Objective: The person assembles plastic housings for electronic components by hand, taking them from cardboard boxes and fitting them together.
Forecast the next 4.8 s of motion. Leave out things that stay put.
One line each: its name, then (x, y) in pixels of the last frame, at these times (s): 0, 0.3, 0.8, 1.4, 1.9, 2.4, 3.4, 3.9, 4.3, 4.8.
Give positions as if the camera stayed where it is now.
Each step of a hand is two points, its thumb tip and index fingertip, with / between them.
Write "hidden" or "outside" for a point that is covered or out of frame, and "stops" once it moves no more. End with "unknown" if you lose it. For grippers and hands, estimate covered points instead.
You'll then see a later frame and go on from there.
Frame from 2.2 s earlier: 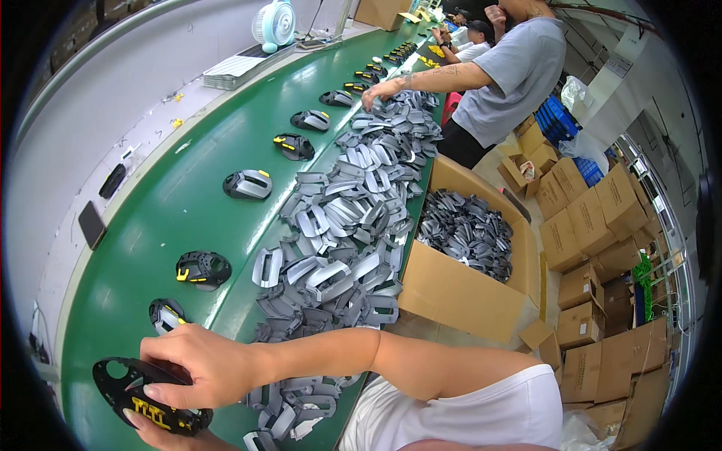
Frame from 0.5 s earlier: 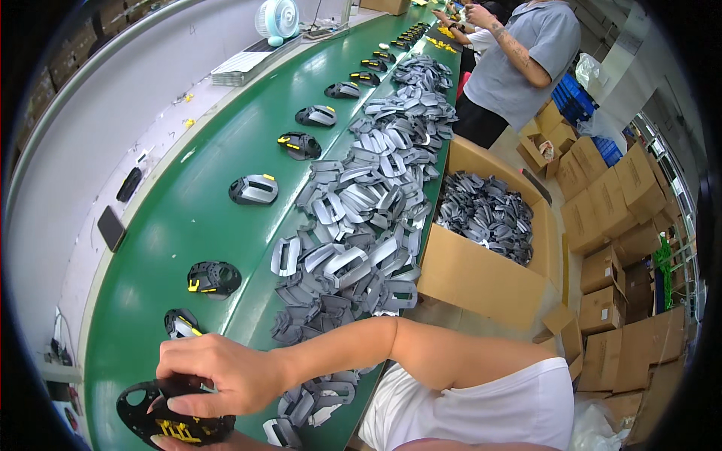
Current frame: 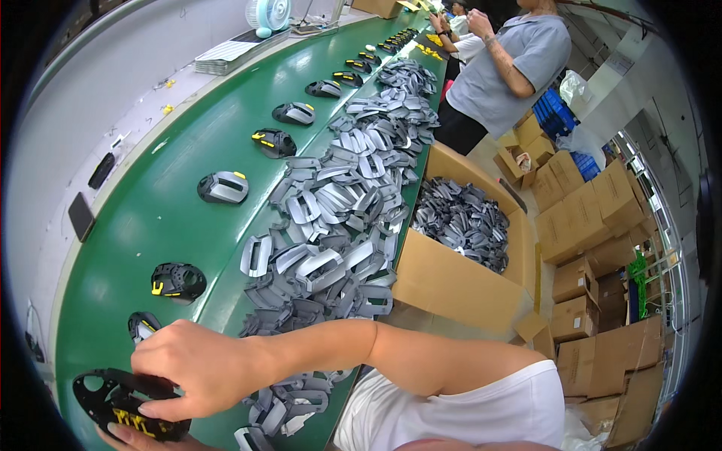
black mouse housing with yellow buttons: (129, 406) (135, 416) (128, 396) (106, 413) (110, 444) (96, 394) outside stops
gray slotted plastic cover: hidden hidden hidden (218, 394) (218, 394) (218, 394) (164, 366) (157, 385) (186, 392) (192, 418)
left hand: (111, 423)/(98, 398) (122, 435)/(111, 398) (117, 419)/(110, 384) (131, 385)/(150, 361) (134, 383)/(154, 362) (99, 383)/(97, 398) (150, 343)/(146, 331) (130, 365)/(128, 352) (155, 362)/(174, 363) (147, 390)/(179, 398)
right hand: (161, 411)/(168, 384) (166, 421)/(183, 393) (162, 399)/(184, 373) (156, 348)/(184, 329) (159, 351)/(207, 335) (172, 307)/(175, 287) (176, 348)/(158, 337) (148, 325)/(150, 328) (149, 344)/(174, 348) (156, 382)/(175, 385)

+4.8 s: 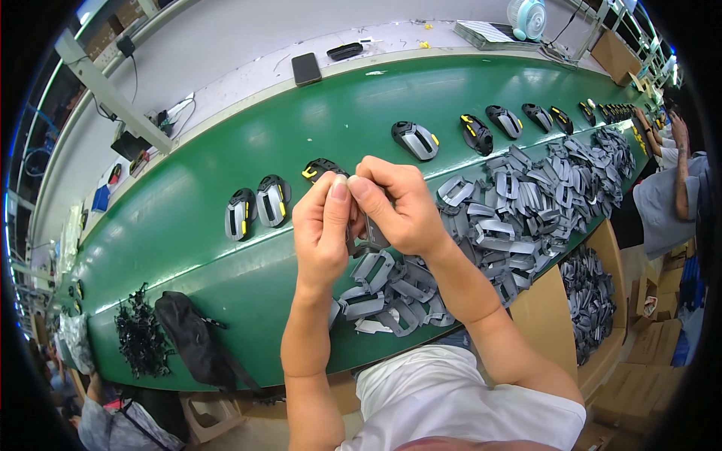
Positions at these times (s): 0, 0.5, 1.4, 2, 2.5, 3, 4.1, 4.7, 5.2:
black mouse housing with yellow buttons: (323, 170) (323, 170) (323, 170) (323, 170) (323, 170) (323, 170) (323, 170) (291, 199) (344, 183)
gray slotted plastic cover: (363, 225) (361, 215) (361, 208) (360, 209) (359, 210) (361, 211) (359, 208) (376, 153) (344, 172)
left hand: (343, 183)/(355, 211) (331, 185)/(350, 204) (347, 179)/(357, 203) (341, 184)/(357, 206) (336, 187)/(350, 204) (336, 190)/(339, 180) (330, 187)/(337, 181) (305, 187)/(266, 186) (300, 162)/(325, 141)
right hand: (356, 185)/(360, 202) (368, 168)/(367, 197) (369, 185)/(372, 196) (366, 167)/(371, 194) (366, 172)/(371, 198) (368, 171)/(372, 201) (368, 169)/(369, 200) (393, 149)/(392, 125) (360, 171)/(360, 142)

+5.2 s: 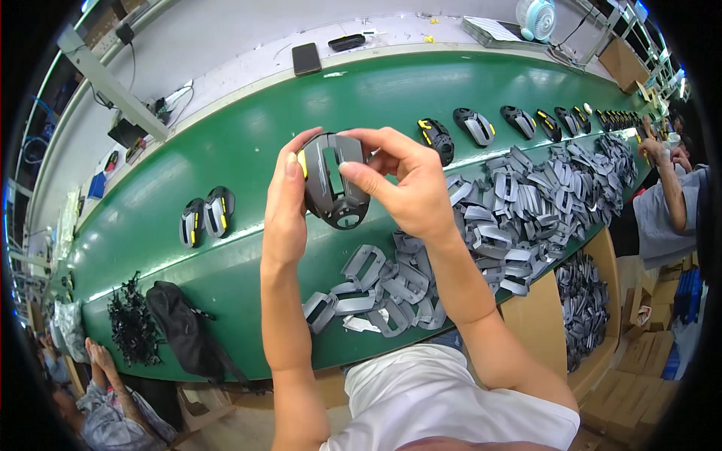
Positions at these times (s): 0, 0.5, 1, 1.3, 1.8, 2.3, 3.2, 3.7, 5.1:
black mouse housing with yellow buttons: (335, 180) (329, 188) (329, 189) (327, 182) (320, 185) (307, 183) (317, 199) (288, 167) (402, 265)
left hand: (290, 157)/(319, 135) (327, 187)/(315, 147) (326, 182)/(314, 158) (270, 162)/(326, 146) (266, 167)/(295, 161) (253, 168)/(281, 167) (274, 194)/(254, 177) (256, 160)/(241, 162) (435, 315)/(436, 289)
right hand: (353, 168)/(354, 137) (351, 187)/(337, 163) (354, 188)/(344, 168) (368, 218)/(338, 202) (336, 189)/(348, 180) (333, 181)/(335, 182) (336, 205)/(333, 191) (329, 196)/(328, 162) (463, 363)/(467, 361)

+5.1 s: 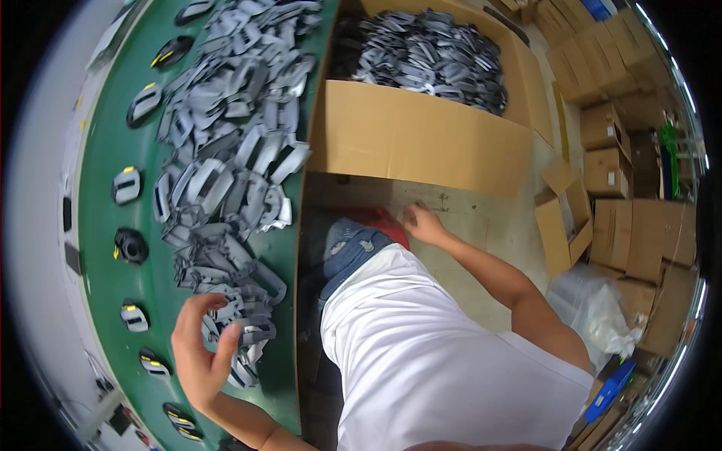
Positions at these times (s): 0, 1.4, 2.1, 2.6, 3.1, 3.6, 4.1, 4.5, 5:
gray slotted plastic cover: hidden hidden hidden hidden hidden hidden (347, 248) (367, 265) hidden
red stool: (378, 224) (365, 218) (365, 218) (365, 218) (365, 218) (365, 218) (365, 218) (363, 298) hidden
left hand: (236, 323)/(218, 302) (345, 299)/(343, 292) (303, 322)/(299, 320) (322, 340)/(315, 335) (323, 347)/(313, 340) (350, 316)/(351, 311) (397, 428)/(393, 416) (348, 308)/(337, 298) (318, 289)/(314, 280)
right hand: (406, 221)/(409, 213) (379, 190)/(382, 180) (264, 226)/(265, 222) (246, 246)/(247, 241) (236, 273)/(237, 271) (263, 248)/(263, 245) (347, 248)/(342, 236) (366, 269)/(366, 256) (369, 279)/(365, 272)

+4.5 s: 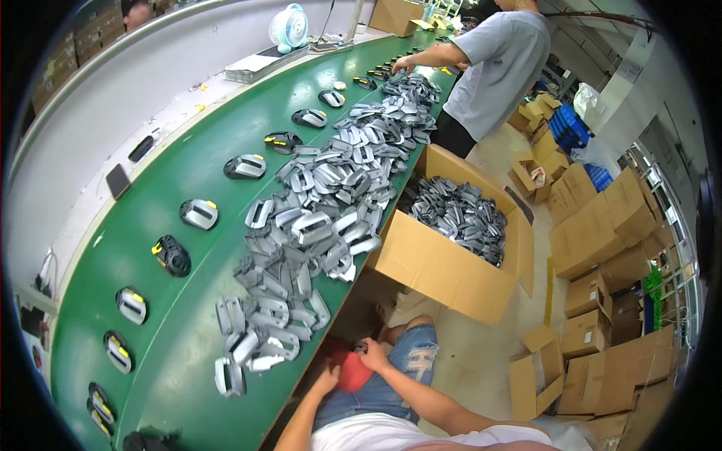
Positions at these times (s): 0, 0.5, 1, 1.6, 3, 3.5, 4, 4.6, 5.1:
gray slotted plastic cover: (361, 347) hidden hidden hidden (317, 364) (201, 309) (196, 277) (185, 288) (189, 283)
left hand: (344, 361)/(336, 353) (320, 343)/(317, 338) (307, 338)/(303, 331) (350, 359)/(347, 354) (301, 384)/(311, 363) (189, 319)/(192, 314) (180, 269)/(190, 275) (164, 270)/(184, 288) (165, 272)/(184, 279)
right hand: (360, 350)/(363, 341) (358, 358)/(356, 354) (368, 359)/(361, 358) (369, 362)/(363, 362) (341, 355)/(325, 362) (213, 289)/(197, 277) (198, 271)/(209, 279) (175, 270)/(192, 281) (182, 253)/(202, 275)

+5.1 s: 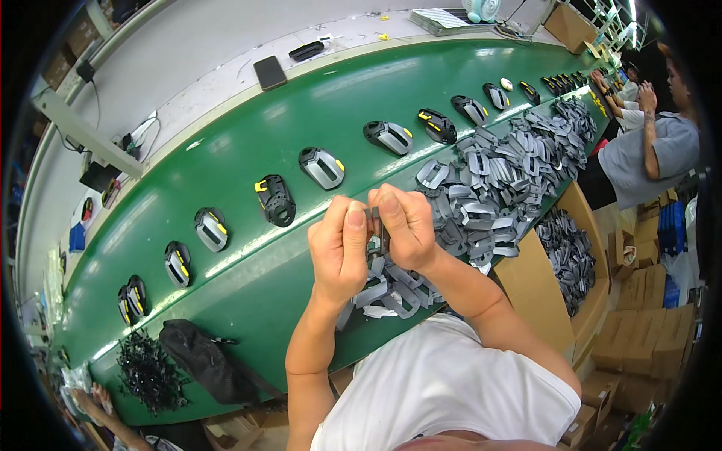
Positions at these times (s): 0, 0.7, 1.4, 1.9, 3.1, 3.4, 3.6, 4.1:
left hand: (359, 210)/(368, 222) (365, 206)/(373, 222) (361, 193)/(369, 210) (363, 206)/(370, 221) (362, 208)/(361, 213) (363, 212)/(364, 217) (367, 215)/(367, 219) (367, 208)/(368, 218)
right hand: (386, 197)/(385, 223) (386, 199)/(388, 223) (369, 243)/(380, 241) (381, 196)/(385, 218) (382, 203)/(386, 223) (387, 207)/(389, 225) (389, 208)/(391, 228) (394, 199)/(393, 219)

